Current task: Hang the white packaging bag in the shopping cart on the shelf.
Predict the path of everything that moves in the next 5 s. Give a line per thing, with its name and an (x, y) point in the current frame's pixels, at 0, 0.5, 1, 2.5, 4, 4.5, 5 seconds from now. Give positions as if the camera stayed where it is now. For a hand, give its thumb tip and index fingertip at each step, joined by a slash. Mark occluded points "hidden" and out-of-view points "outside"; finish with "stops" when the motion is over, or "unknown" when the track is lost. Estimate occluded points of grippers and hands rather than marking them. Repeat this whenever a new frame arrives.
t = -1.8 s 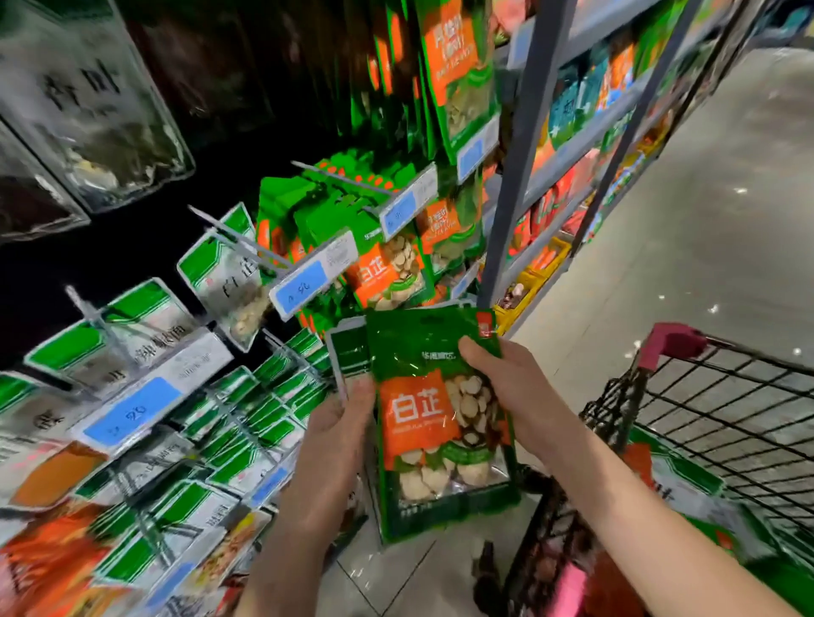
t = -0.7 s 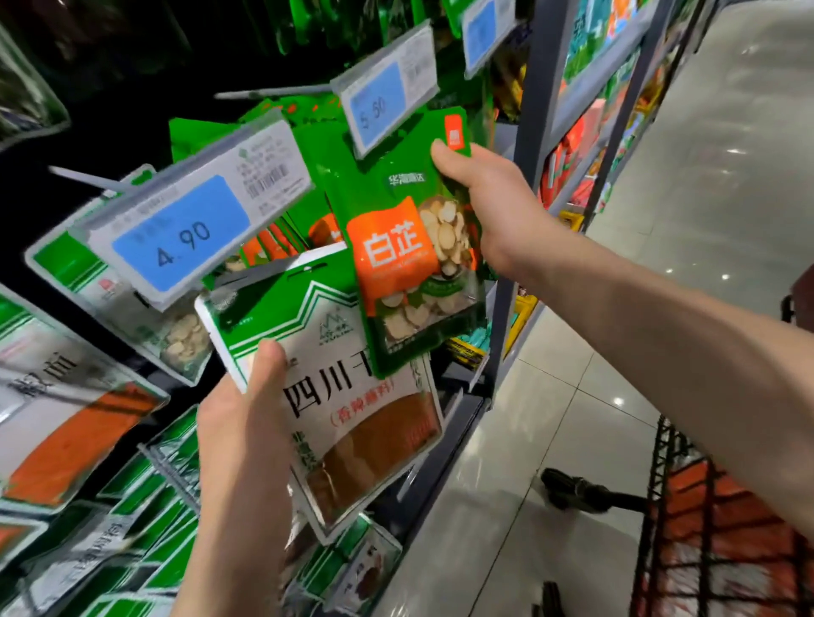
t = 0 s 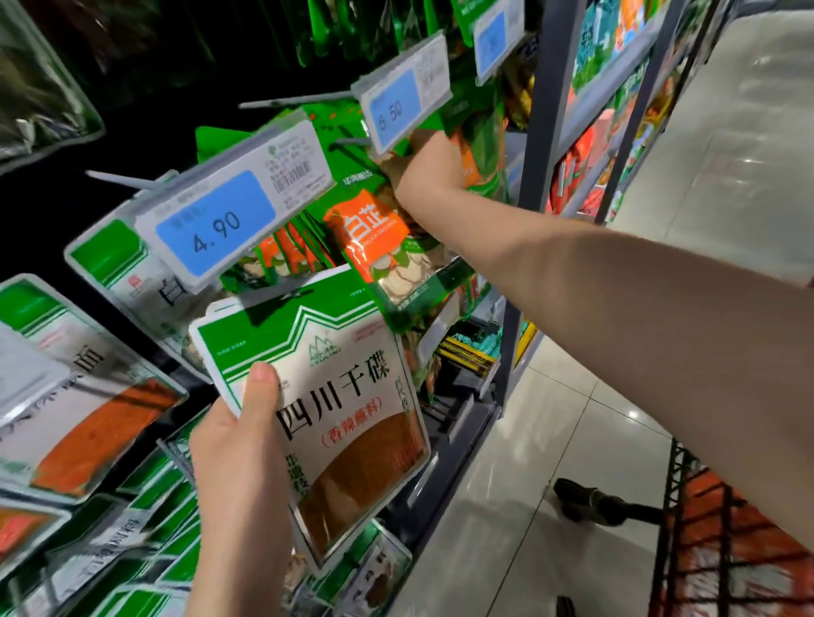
green and orange spice packet: (388, 229) (375, 241) (360, 273) (299, 373) stops
white and green seasoning packet: (324, 413) (283, 468) (201, 585) outside outside outside hidden
left hand: (264, 360)/(297, 366) (194, 420)/(209, 458) (76, 539)/(118, 592) unknown
right hand: (383, 149)/(399, 146) (401, 205)/(422, 199) (359, 292)/(349, 311) outside outside outside outside

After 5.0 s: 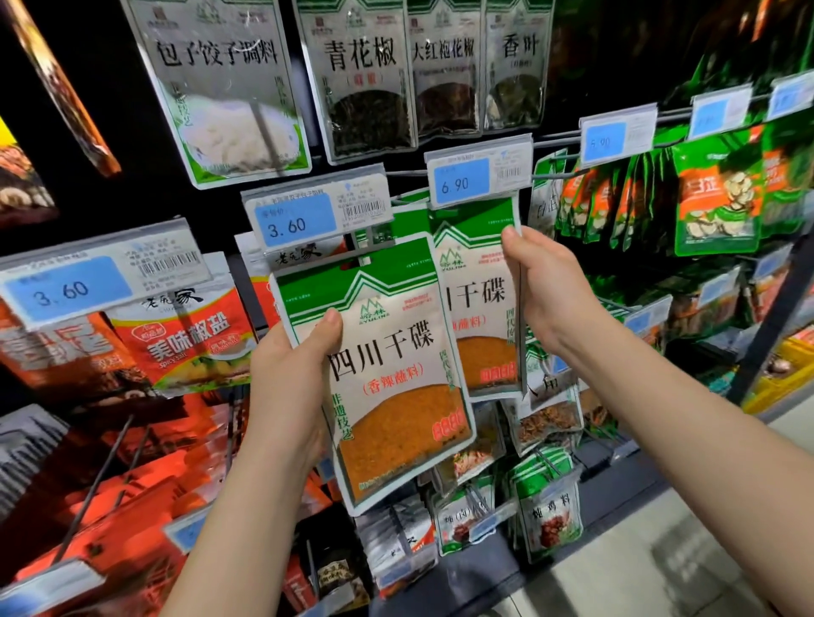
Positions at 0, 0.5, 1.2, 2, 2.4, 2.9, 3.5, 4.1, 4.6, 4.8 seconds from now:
white and green seasoning packet: (382, 371) (384, 374) (383, 371) (415, 364) (458, 313) (466, 305) (430, 263) (526, 282) hidden hidden
white and green seasoning packet: (471, 299) (478, 293) (471, 285) (414, 221) hidden hidden hidden hidden hidden hidden
left hand: (337, 312)/(344, 307) (345, 310)/(353, 301) (350, 312)/(359, 303) (379, 293)/(394, 299) (432, 220)/(411, 245) (426, 258)/(408, 269) (427, 308)/(413, 270) outside outside unknown
right hand: (500, 231)/(500, 233) (507, 223)/(501, 238) (502, 227)/(493, 236) (470, 259)/(453, 291) (501, 227)/(507, 231) (493, 238)/(499, 238) (477, 269)/(483, 259) outside unknown

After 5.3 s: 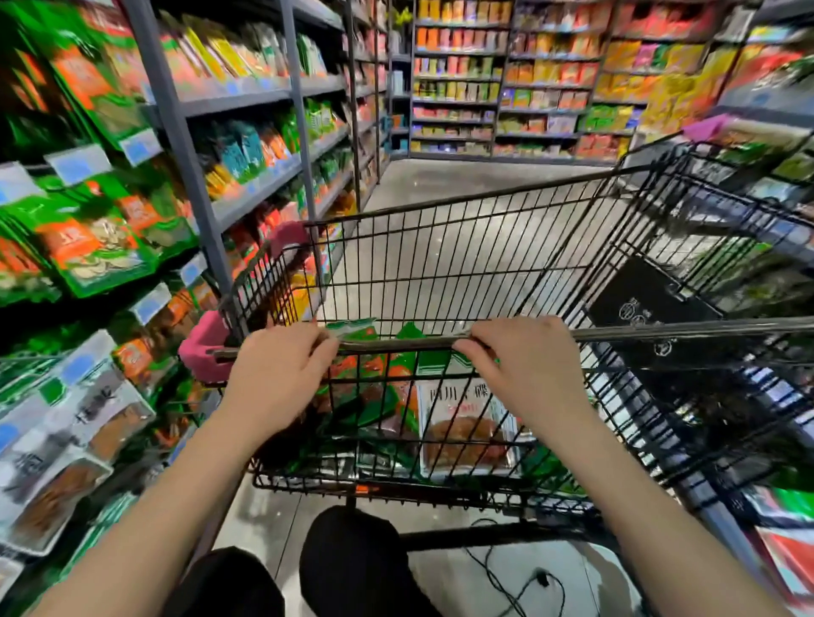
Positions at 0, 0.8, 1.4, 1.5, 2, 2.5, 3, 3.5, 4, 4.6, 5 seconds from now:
black wire shopping cart: (477, 343) (457, 333) stops
white and green seasoning packet: (464, 417) (464, 417) (464, 389) (463, 389) (462, 329) (426, 232) (292, 158) outside outside outside outside
white and green seasoning packet: hidden hidden hidden hidden hidden hidden (386, 155) (83, 283) outside outside outside
left hand: (338, 335)/(322, 361) (421, 353)/(428, 330) (426, 367)/(426, 345) (424, 365)/(423, 345) (436, 319)/(418, 317) (412, 221)/(416, 223) (256, 125)/(259, 125) outside outside outside outside
right hand: (455, 331)/(477, 357) (502, 335)/(527, 334) (479, 358)/(488, 352) (480, 365)/(485, 355) (478, 310)/(474, 309) (455, 216)/(452, 217) (364, 131)/(337, 144) outside/(24, 228) outside outside outside

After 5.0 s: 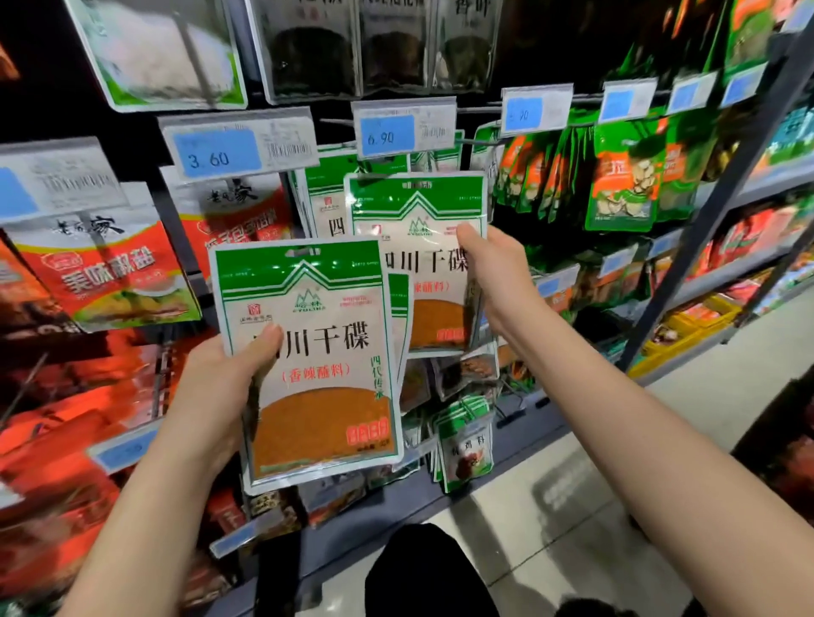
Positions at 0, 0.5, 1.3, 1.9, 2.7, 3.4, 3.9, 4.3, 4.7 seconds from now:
white and green seasoning packet: (309, 363) (304, 356) (334, 325) (313, 316) (386, 290) (393, 256) (392, 256) (383, 241) (368, 225)
white and green seasoning packet: (422, 265) (395, 241) (377, 191) hidden hidden hidden hidden hidden hidden
white and green seasoning packet: (399, 331) (390, 326) (409, 287) (395, 245) (371, 167) hidden hidden hidden hidden
left hand: (281, 326)/(294, 326) (272, 321)/(287, 318) (300, 291)/(310, 285) (278, 279)/(288, 272) (349, 220)/(357, 245) (353, 182)/(351, 216) (354, 205)/(358, 235) (344, 254)/(317, 196) (359, 266)/(348, 228)
right hand: (459, 230)/(442, 235) (430, 205)/(420, 211) (396, 253)/(379, 262) (427, 173)/(422, 192) (421, 202)/(417, 214) (434, 169)/(431, 194) (427, 175)/(428, 186) (411, 206)/(446, 170) (406, 219)/(423, 210)

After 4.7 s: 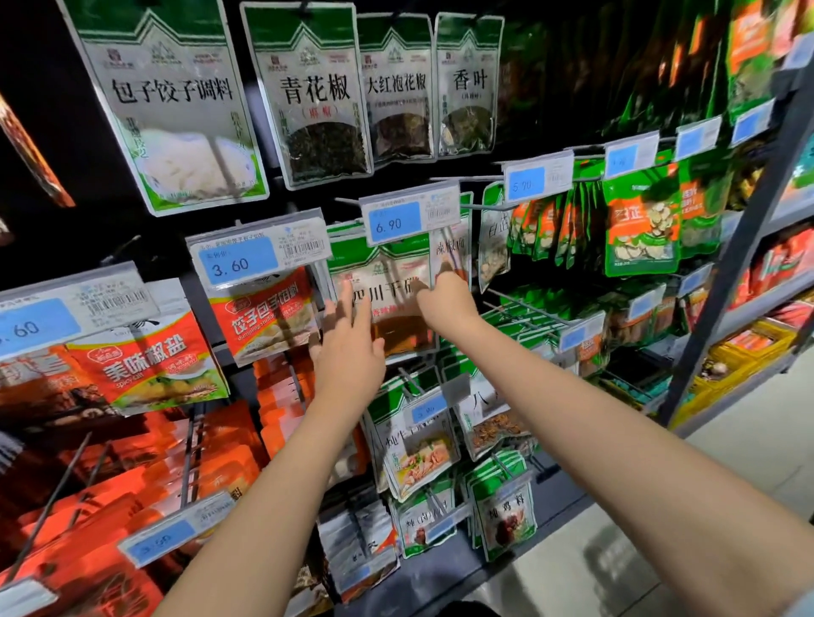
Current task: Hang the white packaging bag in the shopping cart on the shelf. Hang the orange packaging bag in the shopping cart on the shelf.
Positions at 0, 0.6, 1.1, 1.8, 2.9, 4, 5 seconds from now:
white and green seasoning packet: (385, 293) (404, 307) stops
left hand: (378, 335)/(366, 298) outside outside outside outside outside unknown
right hand: (422, 285)/(438, 273) outside outside outside outside unknown

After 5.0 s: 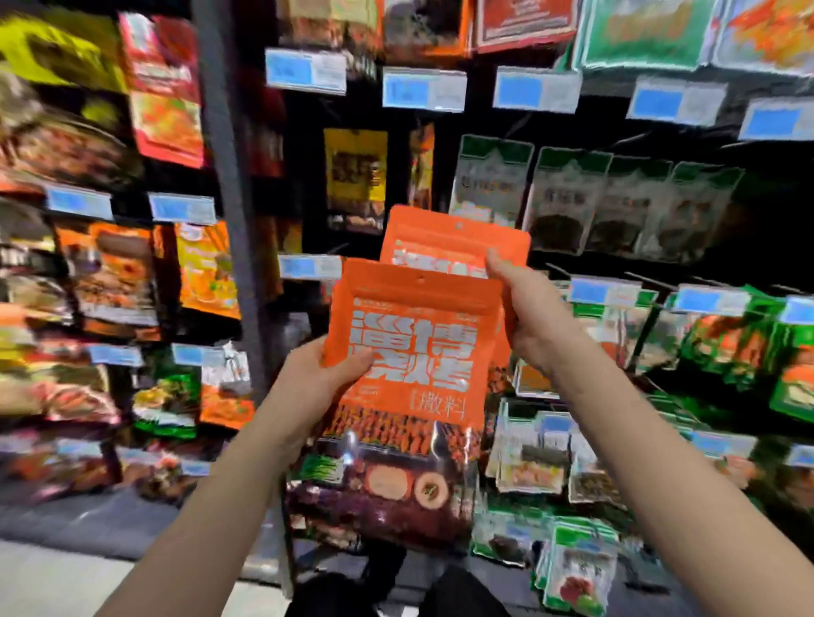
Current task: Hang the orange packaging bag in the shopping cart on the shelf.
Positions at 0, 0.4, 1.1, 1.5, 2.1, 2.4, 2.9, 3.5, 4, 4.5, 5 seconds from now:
orange barbecue seasoning packet: (455, 254) (347, 316) (323, 314) (307, 315) (307, 310) (309, 310) (308, 308) (316, 298) (302, 301) stops
bunch of orange seasoning packets: (401, 401) (311, 432) (294, 402) (298, 400) (291, 400) (287, 401) (285, 398) (285, 393) (281, 390) (286, 390) (280, 387)
left hand: (372, 354)/(378, 345) (273, 392)/(283, 384) (259, 378)/(265, 371) (264, 376)/(270, 369) (255, 376)/(261, 369) (251, 376)/(258, 368) (248, 374)/(255, 367) (248, 370)/(254, 363) stops
right hand: (483, 250)/(462, 263) (373, 311)/(363, 308) (343, 303)/(338, 309) (330, 295)/(327, 301) (327, 290)/(321, 298) (331, 299)/(333, 305) (329, 287)/(326, 297) (334, 282)/(329, 292) (319, 319)/(304, 331) (324, 334)/(308, 344) (315, 337)/(312, 346)

